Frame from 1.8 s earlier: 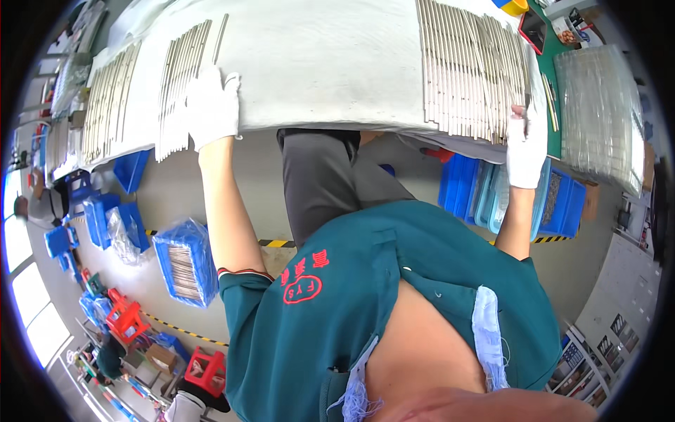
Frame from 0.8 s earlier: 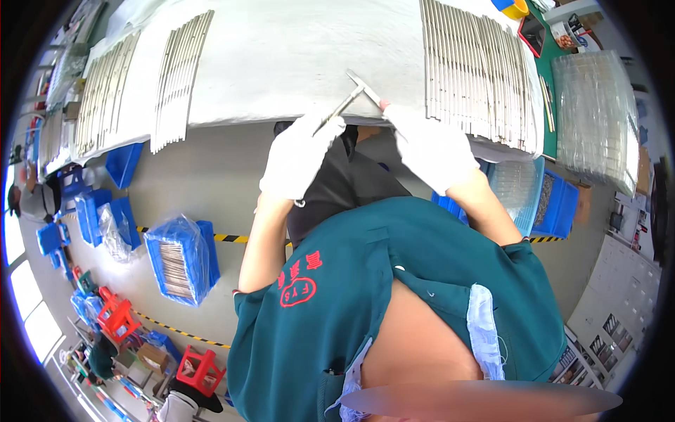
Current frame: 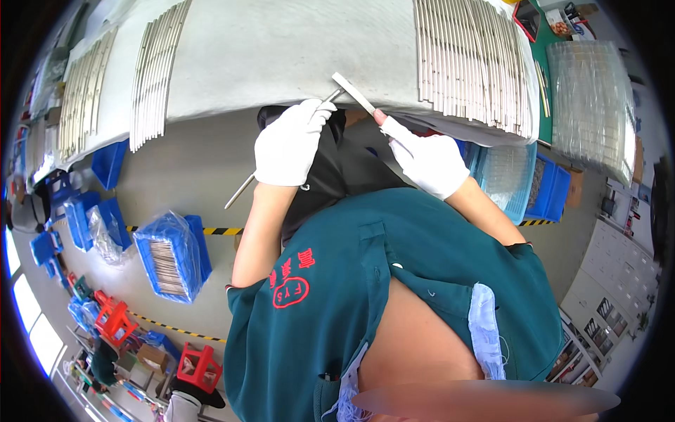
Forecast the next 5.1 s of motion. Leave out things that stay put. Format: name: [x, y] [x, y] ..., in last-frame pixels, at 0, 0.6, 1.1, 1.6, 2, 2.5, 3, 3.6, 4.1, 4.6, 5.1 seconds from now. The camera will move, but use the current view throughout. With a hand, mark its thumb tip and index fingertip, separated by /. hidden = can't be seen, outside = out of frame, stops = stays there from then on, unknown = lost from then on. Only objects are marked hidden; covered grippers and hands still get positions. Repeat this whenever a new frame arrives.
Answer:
flat metal file with red handle: [372, 111] [359, 92] [372, 115] [373, 115] [364, 109] [359, 94] [370, 103] [359, 77] [376, 77] stops
thin metal rod: [285, 145] [285, 143] [288, 141] [288, 142] [290, 141] [288, 141] [289, 141] [293, 139] [303, 158] [310, 158] [311, 159]
left hand: [323, 116]/[325, 109] [321, 117]/[324, 108] [321, 118]/[327, 109] [322, 120]/[328, 109] [319, 124]/[330, 111] [313, 131]/[328, 112] [323, 119]/[330, 111] [323, 123]/[330, 110] [342, 144]/[345, 134] [338, 157]/[346, 140] [338, 157]/[349, 140]
right hand: [399, 145]/[381, 122] [390, 132]/[367, 105] [396, 142]/[373, 117] [395, 144]/[376, 118] [387, 137]/[363, 109] [385, 134]/[364, 104] [392, 137]/[375, 111] [380, 119]/[362, 97] [367, 109]/[366, 108] [368, 117]/[362, 109] [369, 119]/[362, 105]

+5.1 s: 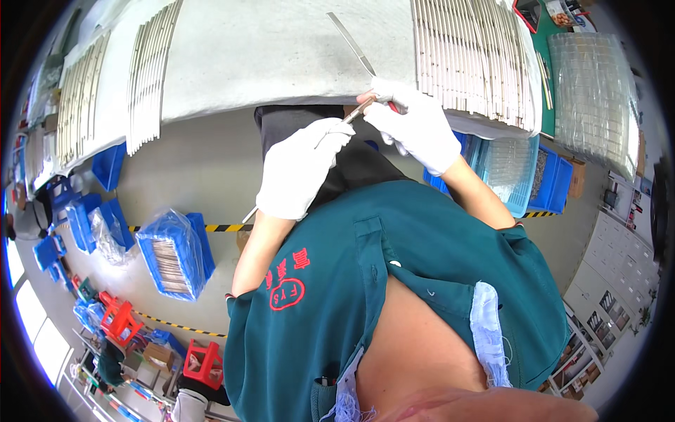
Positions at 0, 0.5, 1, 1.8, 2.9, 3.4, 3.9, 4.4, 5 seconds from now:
flat metal file with red handle: [373, 73] [373, 72] [372, 73] [372, 73] [361, 94] [352, 77] [368, 92] [360, 82] [357, 95]
thin metal rod: [309, 156] [308, 156] [308, 158] [299, 155] [333, 147] stops
left hand: [336, 153]/[347, 136] [339, 147]/[344, 133] [341, 145]/[346, 133] [340, 137]/[343, 123] [344, 108]/[348, 101] stops
right hand: [367, 114]/[360, 100] [365, 109]/[359, 99] [366, 104]/[357, 99] [368, 106]/[363, 104] [384, 131]/[366, 95] [375, 123]/[357, 89] [390, 131]/[373, 105] [369, 126]/[361, 86] [378, 133]/[359, 94]

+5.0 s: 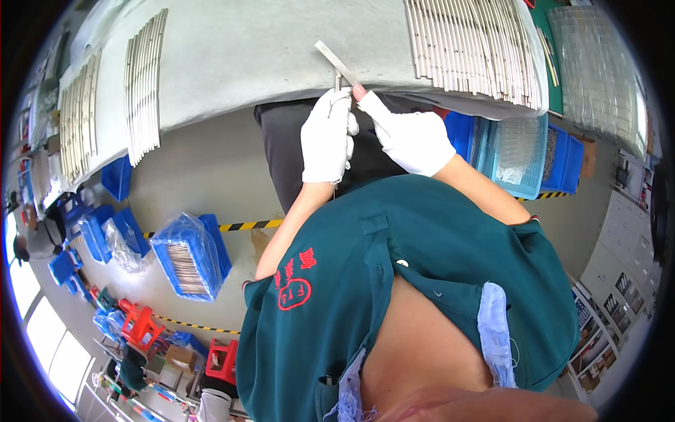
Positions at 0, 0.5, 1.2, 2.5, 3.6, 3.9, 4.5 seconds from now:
flat metal file with red handle: [355, 84] [364, 57] [353, 75] [355, 73] [502, 48] [479, 21] [363, 63]
thin metal rod: [336, 137] [338, 136] [342, 126] [343, 123] outside stops
thin metal rod: hidden hidden hidden hidden [164, 65] [166, 67] [237, 50]
left hand: [343, 97]/[350, 94] [345, 101]/[352, 93] [329, 83]/[350, 94] [327, 85]/[344, 98] [200, 49]/[188, 60] [192, 28]/[176, 40] [240, 33]/[239, 37]
right hand: [381, 122]/[357, 83] [373, 113]/[363, 65] [372, 113]/[354, 82] [374, 116]/[354, 80] [485, 63]/[484, 55] [471, 60]/[467, 30] [384, 99]/[368, 68]

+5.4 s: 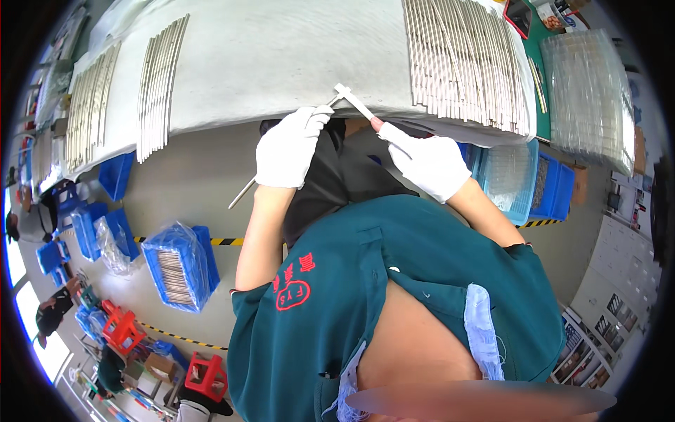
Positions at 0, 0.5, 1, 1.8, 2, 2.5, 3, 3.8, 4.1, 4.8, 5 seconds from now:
flat metal file with red handle: [372, 118] [372, 124] [361, 102] [362, 114] [365, 119] [364, 118] [354, 105] [372, 104] [352, 106] [359, 108] [351, 102]
thin metal rod: [287, 148] [286, 147] [285, 146] [288, 147] [288, 148] [288, 149] [291, 148] [294, 147] [296, 148] [335, 153] [335, 155]
left hand: [319, 122]/[322, 111] [318, 124]/[318, 115] [315, 126]/[318, 115] [319, 127]/[316, 117] [319, 127]/[317, 117] [319, 129]/[327, 116] [314, 138]/[329, 118] [319, 141]/[332, 121] [325, 130]/[330, 118] [344, 115]/[352, 117] [343, 112]/[346, 109]
right hand: [396, 149]/[374, 123] [395, 149]/[370, 124] [389, 138]/[369, 113] [382, 144]/[364, 118] [391, 147]/[368, 124] [387, 143]/[366, 121] [379, 138]/[356, 113] [388, 137]/[371, 107] [378, 141]/[356, 113] [375, 148]/[364, 116] [366, 142]/[353, 101]

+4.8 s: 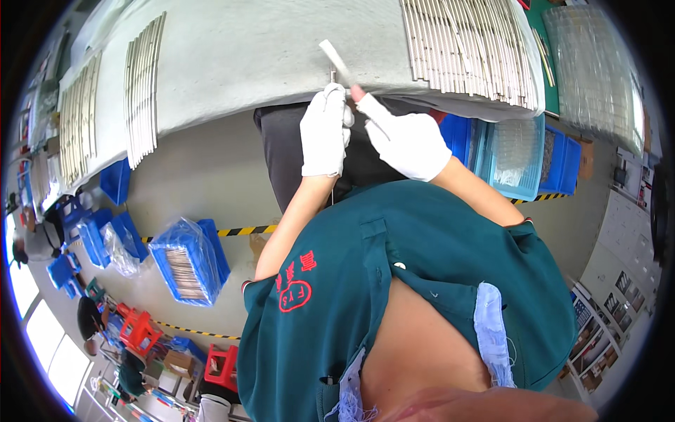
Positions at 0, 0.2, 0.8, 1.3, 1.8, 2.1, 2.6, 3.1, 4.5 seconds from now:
flat metal file with red handle: [354, 88] [345, 82] [350, 81] [344, 72] [352, 86] [355, 84] [355, 72] [393, 63] [446, 21]
thin metal rod: [332, 137] [334, 139] [336, 137] [335, 136] [336, 136] [335, 133] [335, 130] [339, 153] outside
left hand: [338, 96]/[347, 98] [338, 93]/[341, 90] [338, 92]/[348, 92] [342, 101]/[341, 96] [343, 103]/[344, 93] [339, 96]/[347, 93] [336, 89]/[346, 95] [377, 127]/[385, 121] [237, 37]/[239, 40]
right hand: [375, 129]/[360, 96] [365, 123]/[347, 81] [369, 121]/[350, 78] [364, 119]/[346, 78] [371, 128]/[349, 87] [369, 130]/[355, 89] [366, 120]/[352, 78] [399, 91]/[374, 92] [451, 74]/[435, 52]

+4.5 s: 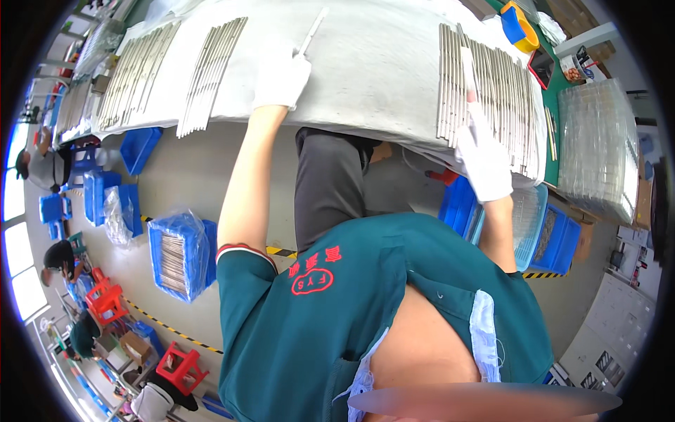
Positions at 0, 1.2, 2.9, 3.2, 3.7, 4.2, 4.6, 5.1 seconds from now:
flat metal file with red handle: [470, 92] [457, 55] [385, 135] [388, 128] [397, 146] [384, 130] [391, 116] [397, 149]
thin metal rod: [294, 66] [325, 154] [313, 156] [312, 158] [311, 158] [310, 157] [316, 156] [320, 164]
left hand: [302, 63]/[302, 67] [353, 143]/[355, 139] [341, 148]/[344, 134] [340, 147]/[343, 135] [340, 148]/[343, 135] [341, 148]/[342, 133] [343, 145]/[345, 133] [352, 148]/[355, 145]
right hand: [466, 137]/[457, 117] [460, 81]/[452, 67] [408, 170]/[389, 142] [412, 168]/[395, 146] [419, 174]/[406, 153] [404, 165]/[385, 138] [406, 157]/[393, 130] [416, 175]/[398, 149]

